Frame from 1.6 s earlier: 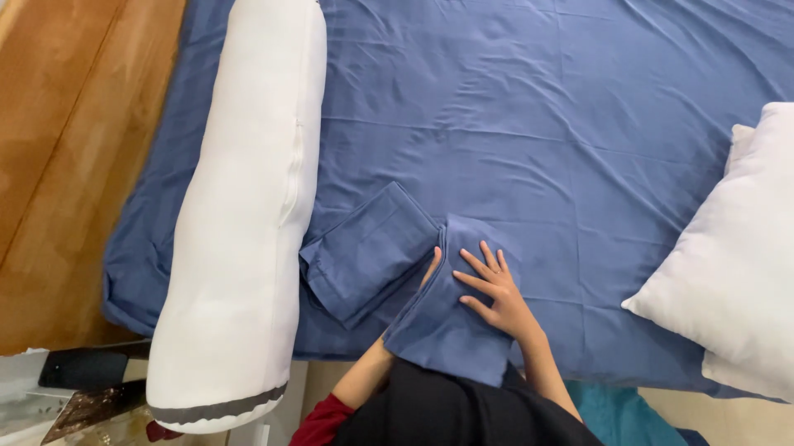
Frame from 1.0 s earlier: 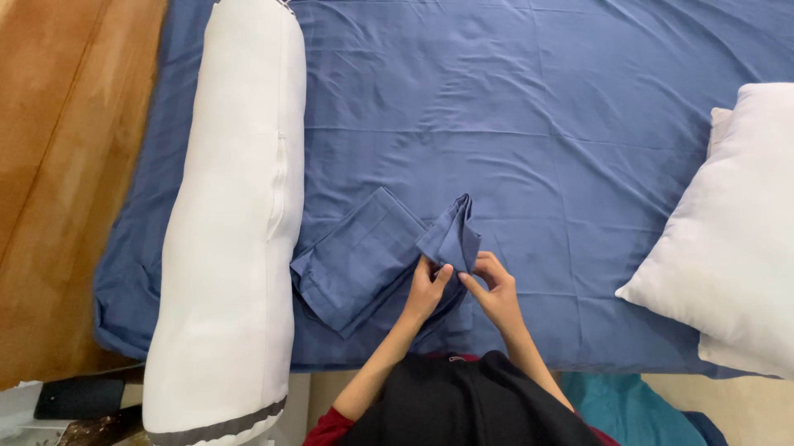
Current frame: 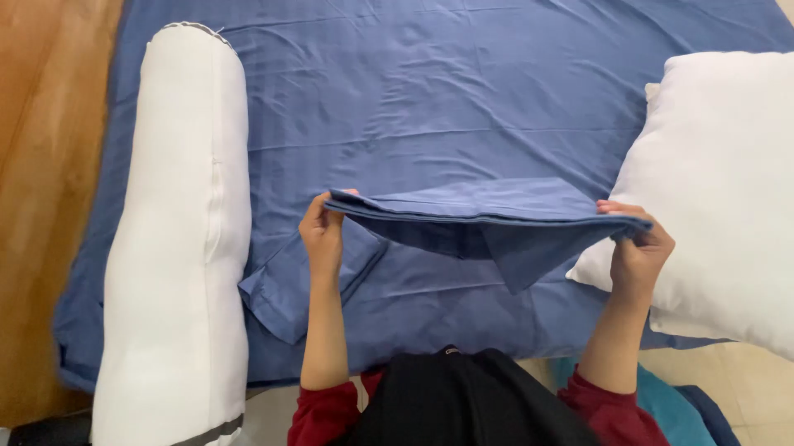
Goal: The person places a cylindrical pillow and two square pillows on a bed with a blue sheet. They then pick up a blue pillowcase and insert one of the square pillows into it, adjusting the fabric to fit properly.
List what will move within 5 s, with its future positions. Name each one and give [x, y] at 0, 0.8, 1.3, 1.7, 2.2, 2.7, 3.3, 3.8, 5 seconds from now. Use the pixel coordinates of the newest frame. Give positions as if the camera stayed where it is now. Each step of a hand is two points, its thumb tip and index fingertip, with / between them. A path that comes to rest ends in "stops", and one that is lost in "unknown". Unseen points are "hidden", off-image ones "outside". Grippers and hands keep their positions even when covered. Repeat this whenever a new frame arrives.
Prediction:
blue pillowcase: [484, 223] [500, 260] [496, 254] [489, 254] [486, 263] [515, 262] [469, 258] [455, 195] [474, 198]
left hand: [344, 201]/[344, 191] [342, 252]/[340, 234] [394, 250]/[386, 239] [399, 250]/[397, 250] [466, 262]/[449, 259] [362, 245]/[360, 243] [358, 246]/[353, 232] [328, 274]/[322, 263] [411, 279]/[403, 269]
right hand: [610, 223]/[608, 214] [627, 204]/[624, 205] [588, 213]/[596, 212] [534, 236]/[546, 223] [485, 260]/[486, 252] [671, 213]/[674, 210] [519, 285]/[524, 261] [531, 84]/[535, 51] [528, 253]/[534, 239]

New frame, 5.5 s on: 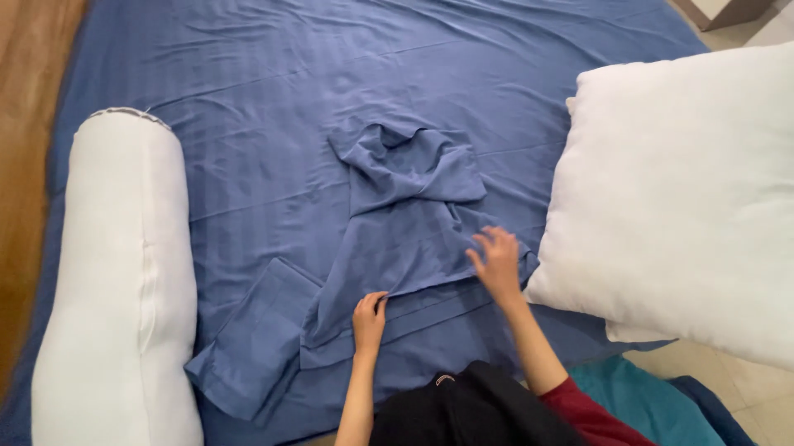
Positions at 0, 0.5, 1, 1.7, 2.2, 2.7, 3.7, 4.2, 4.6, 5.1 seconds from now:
blue pillowcase: [407, 235] [396, 237] [401, 235] [375, 141] [383, 165] stops
white square pillow: [685, 198] [677, 191] [629, 182] [464, 255] [464, 270] [453, 279] [477, 267] [482, 267] [472, 268] [471, 275]
left hand: [384, 297]/[384, 292] [378, 300]/[379, 292] [385, 297]/[381, 290] [333, 304]/[329, 297] [351, 319]/[346, 318] [430, 367]/[409, 355] [421, 269]/[387, 246] [425, 292]/[392, 266] [390, 227]/[389, 237] [391, 228]/[394, 238]
right hand: [471, 252]/[479, 237] [737, 192]/outside [740, 215]/[737, 200] [397, 245]/[386, 215] [402, 267]/[387, 237] [393, 251]/[371, 237] [402, 198]/[414, 201] [382, 206]/[398, 200] [397, 227]/[409, 222] [393, 277]/[396, 230]

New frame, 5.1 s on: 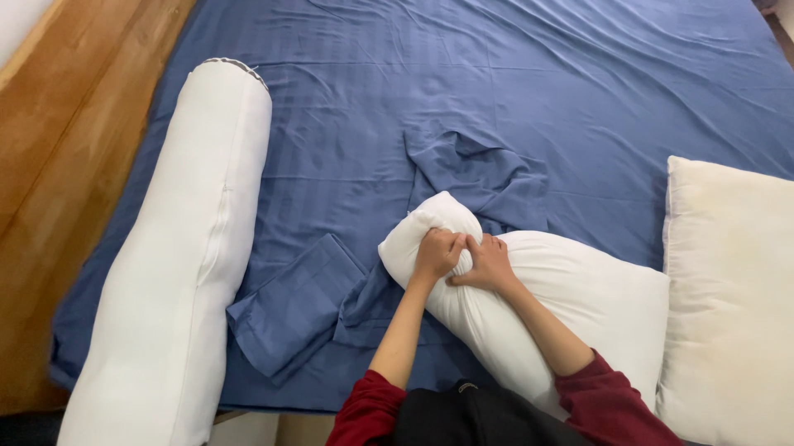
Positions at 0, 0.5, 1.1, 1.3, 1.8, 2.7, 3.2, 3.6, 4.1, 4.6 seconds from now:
blue pillowcase: [478, 180] [478, 180] [467, 190] [477, 200] [467, 195] [450, 194] [460, 189] [446, 225] [436, 198] [443, 211]
white square pillow: [536, 304] [521, 311] [535, 350] [533, 378] [536, 360] [530, 344] [532, 346] [550, 376] [522, 343] [526, 359]
left hand: [464, 237]/[462, 248] [332, 284]/[360, 287] [414, 268]/[415, 257] [429, 225]/[433, 224] [410, 257]/[415, 241] [367, 292]/[359, 264] [382, 245]/[382, 241] [428, 353]/[437, 340] [439, 287]/[423, 253] [434, 292]/[407, 256]
right hand: [450, 285]/[463, 241] [443, 298]/[450, 267] [491, 353]/[499, 321] [465, 380]/[471, 348] [477, 331]/[490, 304] [479, 301]/[507, 284] [469, 299]/[497, 278] [475, 289]/[502, 265] [491, 289]/[519, 260] [455, 263]/[478, 233]

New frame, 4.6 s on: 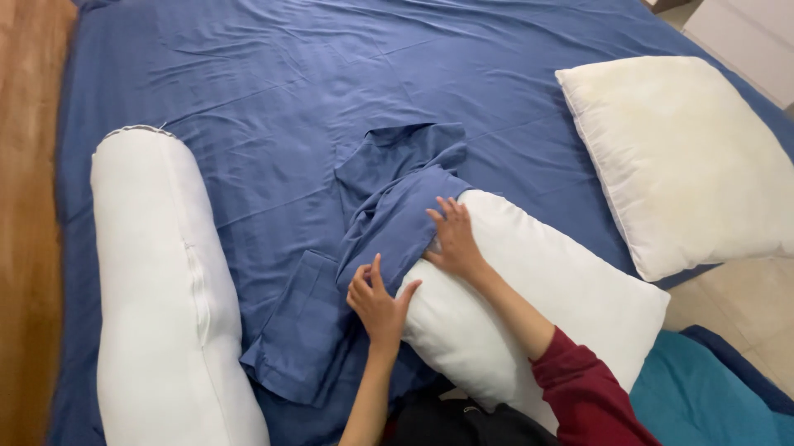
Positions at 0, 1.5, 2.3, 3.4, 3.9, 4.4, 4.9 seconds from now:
blue pillowcase: [397, 201] [455, 185] [438, 169] [439, 168] [468, 172] [455, 162] [430, 154]
white square pillow: [521, 304] [515, 300] [487, 277] [489, 280] [498, 290] [489, 277] [461, 267]
left hand: [417, 278]/[378, 257] [447, 247]/[451, 231] [430, 205]/[414, 190] [417, 232]/[411, 226] [502, 231]/[485, 205] [512, 202]/[506, 169] [641, 247]/[614, 212]
right hand: [424, 243]/[434, 207] [493, 220]/[492, 190] [458, 216]/[447, 203] [532, 184]/[534, 174] [543, 230]/[540, 217] [529, 205]/[525, 194] [506, 186]/[503, 183]

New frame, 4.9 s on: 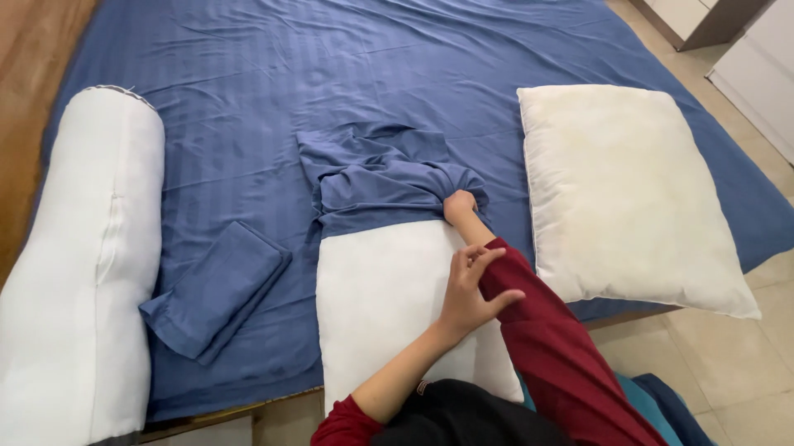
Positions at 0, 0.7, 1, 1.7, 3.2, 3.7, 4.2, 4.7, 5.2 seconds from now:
blue pillowcase: [387, 180] [391, 186] [388, 185] [387, 192] [399, 202] [396, 215] [370, 218] [375, 239] [382, 234]
white square pillow: [403, 295] [413, 299] [405, 303] [409, 305] [407, 311] [409, 317] [399, 315] [397, 345] [403, 331]
left hand: [524, 298]/[502, 257] [523, 319]/[524, 319] [505, 311]/[492, 288] [497, 298]/[491, 299] [409, 244]/[395, 235] [309, 292]/[304, 282] [301, 309]/[296, 291] [360, 335]/[358, 325] [308, 317]/[293, 310]
right hand: [458, 221]/[458, 217] [472, 226]/[478, 223] [469, 226]/[473, 219] [464, 233]/[469, 225] [492, 295]/[489, 276] [497, 287]/[491, 264] [468, 258]/[460, 235] [431, 311]/[424, 303] [480, 279]/[479, 261]

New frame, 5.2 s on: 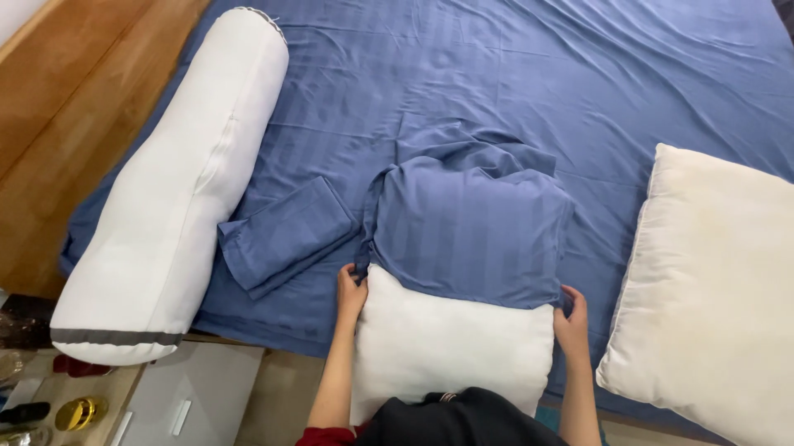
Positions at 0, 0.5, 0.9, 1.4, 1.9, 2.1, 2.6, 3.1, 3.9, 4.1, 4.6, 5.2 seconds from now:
blue pillowcase: [466, 221] [466, 208] [477, 227] [474, 231] [475, 251] [475, 246] [464, 223] [462, 232] [463, 223] [461, 222] [471, 209] [469, 225]
white square pillow: [454, 325] [454, 309] [463, 329] [463, 335] [459, 368] [458, 352] [451, 308] [446, 317] [451, 310] [450, 308] [461, 293] [461, 316]
left hand: [365, 274]/[353, 263] [363, 298]/[356, 299] [357, 332]/[358, 330] [411, 288]/[408, 269] [409, 346]/[413, 335] [415, 331]/[416, 321] [378, 207]/[375, 200] [377, 256]/[377, 254] [375, 216]/[375, 218] [366, 229]/[365, 231] [419, 198]/[417, 196] [419, 266]/[413, 265]
right hand: [555, 305]/[561, 285] [555, 305]/[567, 300] [576, 370]/[585, 363] [521, 307]/[530, 287] [511, 342]/[512, 343] [509, 325]/[510, 326] [487, 224]/[487, 216] [465, 232]/[464, 224] [563, 222]/[564, 226] [562, 234]/[562, 239] [535, 214]/[539, 212] [546, 269]/[548, 274]

